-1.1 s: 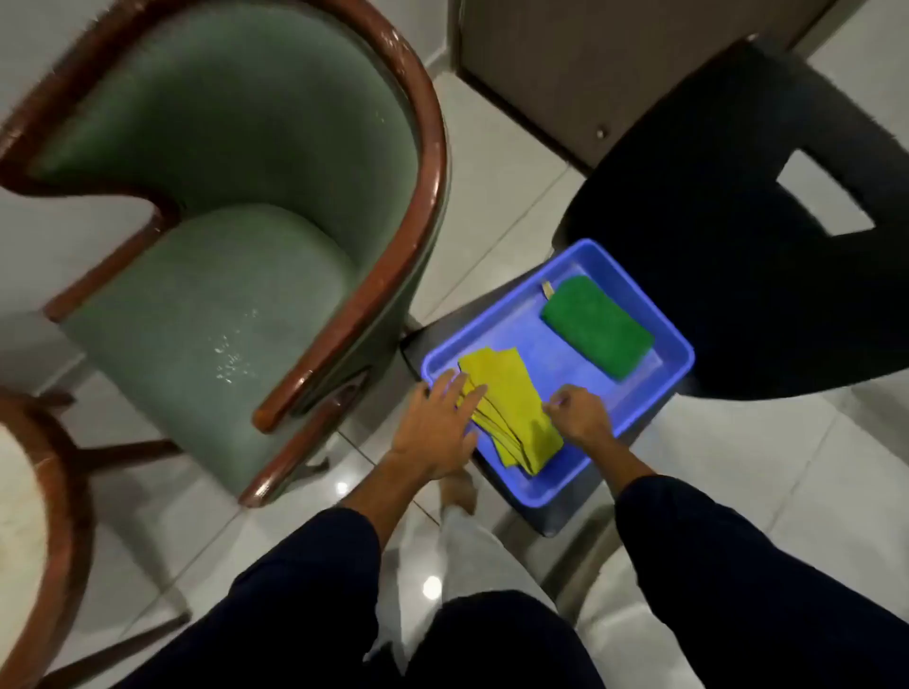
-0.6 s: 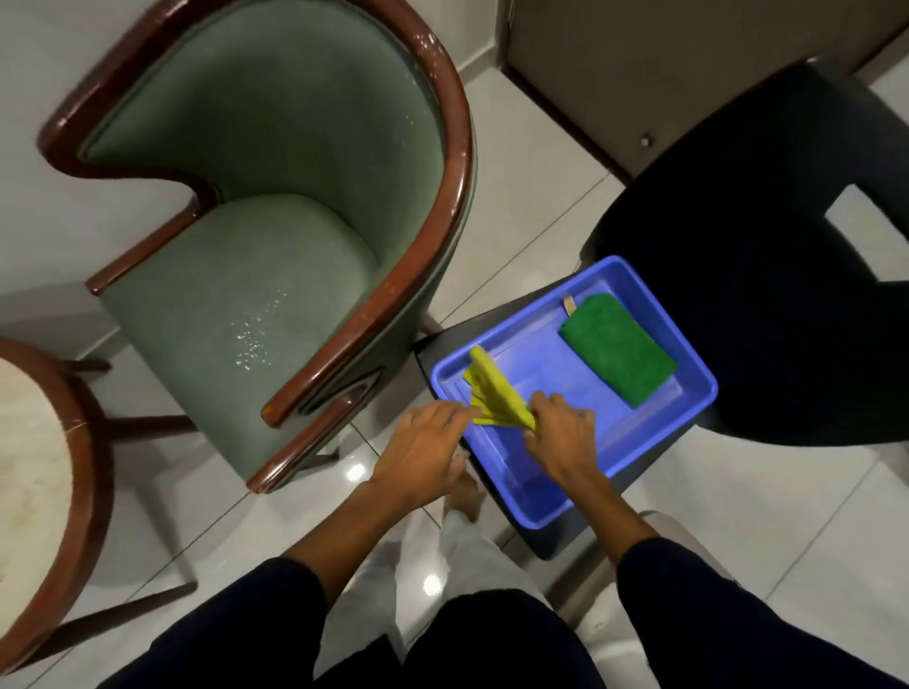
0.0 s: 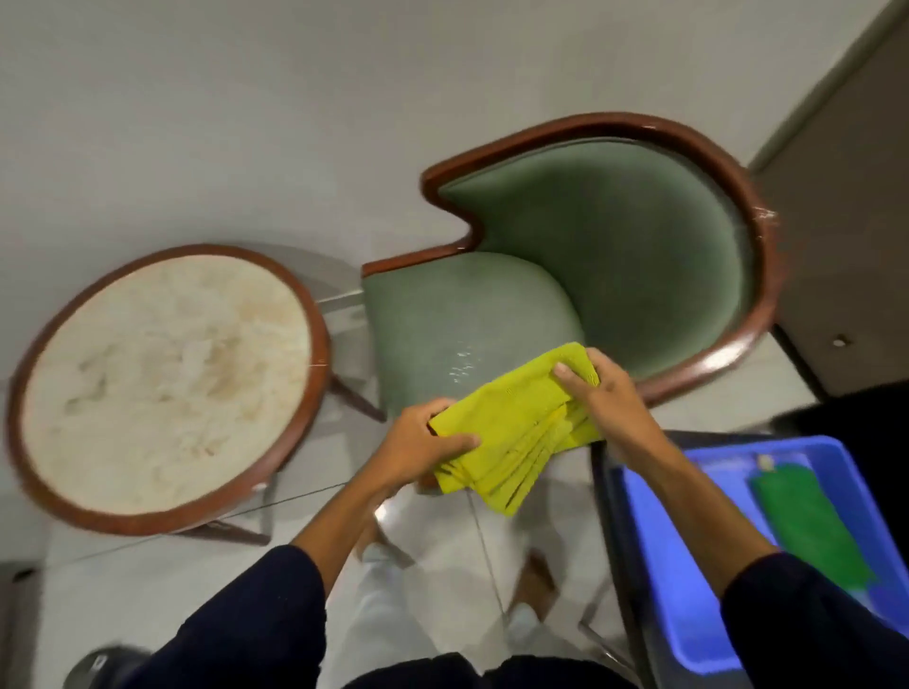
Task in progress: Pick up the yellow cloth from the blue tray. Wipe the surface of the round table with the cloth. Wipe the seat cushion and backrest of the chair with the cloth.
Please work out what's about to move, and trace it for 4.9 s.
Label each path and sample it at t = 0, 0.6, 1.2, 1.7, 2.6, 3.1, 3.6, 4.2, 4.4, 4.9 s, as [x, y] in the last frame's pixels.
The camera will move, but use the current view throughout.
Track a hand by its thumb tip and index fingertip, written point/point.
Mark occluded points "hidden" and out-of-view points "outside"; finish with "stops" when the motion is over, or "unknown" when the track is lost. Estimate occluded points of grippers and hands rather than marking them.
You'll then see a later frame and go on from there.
yellow cloth: [516, 423] [266, 389] [250, 302] [256, 392] [459, 334] [506, 282] [447, 318] [492, 379] [452, 356] [433, 345]
left hand: [459, 442]/[454, 417] [222, 376]/[213, 364] [201, 374]/[193, 359] [213, 363]/[219, 370] [412, 342]/[405, 327] [361, 335]/[352, 319] [360, 331]/[353, 318] [358, 328]/[351, 312] [359, 328]/[352, 315] [429, 346]/[450, 317]
right hand: [533, 372]/[537, 370] [294, 373]/[324, 355] [230, 314]/[245, 289] [275, 404]/[311, 373] [474, 331]/[504, 321] [495, 287]/[513, 273] [424, 320]/[450, 309] [483, 390]/[507, 385] [424, 374]/[443, 355] [439, 380]/[447, 375]

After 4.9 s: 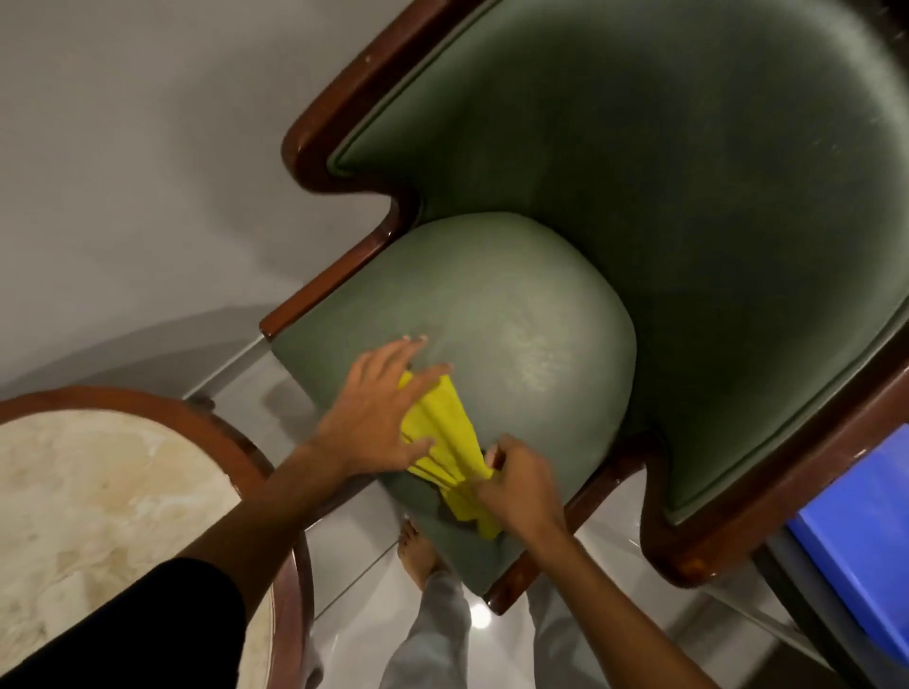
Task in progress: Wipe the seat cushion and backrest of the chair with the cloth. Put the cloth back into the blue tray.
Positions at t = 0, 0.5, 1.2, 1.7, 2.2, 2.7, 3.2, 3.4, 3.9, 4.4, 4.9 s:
yellow cloth: [447, 448] outside [903, 111] [854, 67] [822, 41] outside [707, 42] outside [785, 396] outside outside
left hand: [434, 440]/[441, 371] [864, 240]/[841, 222] [547, 27]/outside [566, 11]/outside outside outside outside outside [693, 185]/[594, 225] outside outside
right hand: [476, 485]/[486, 474] outside outside outside outside outside [659, 100]/outside [829, 131]/outside [783, 343]/[803, 323] outside outside

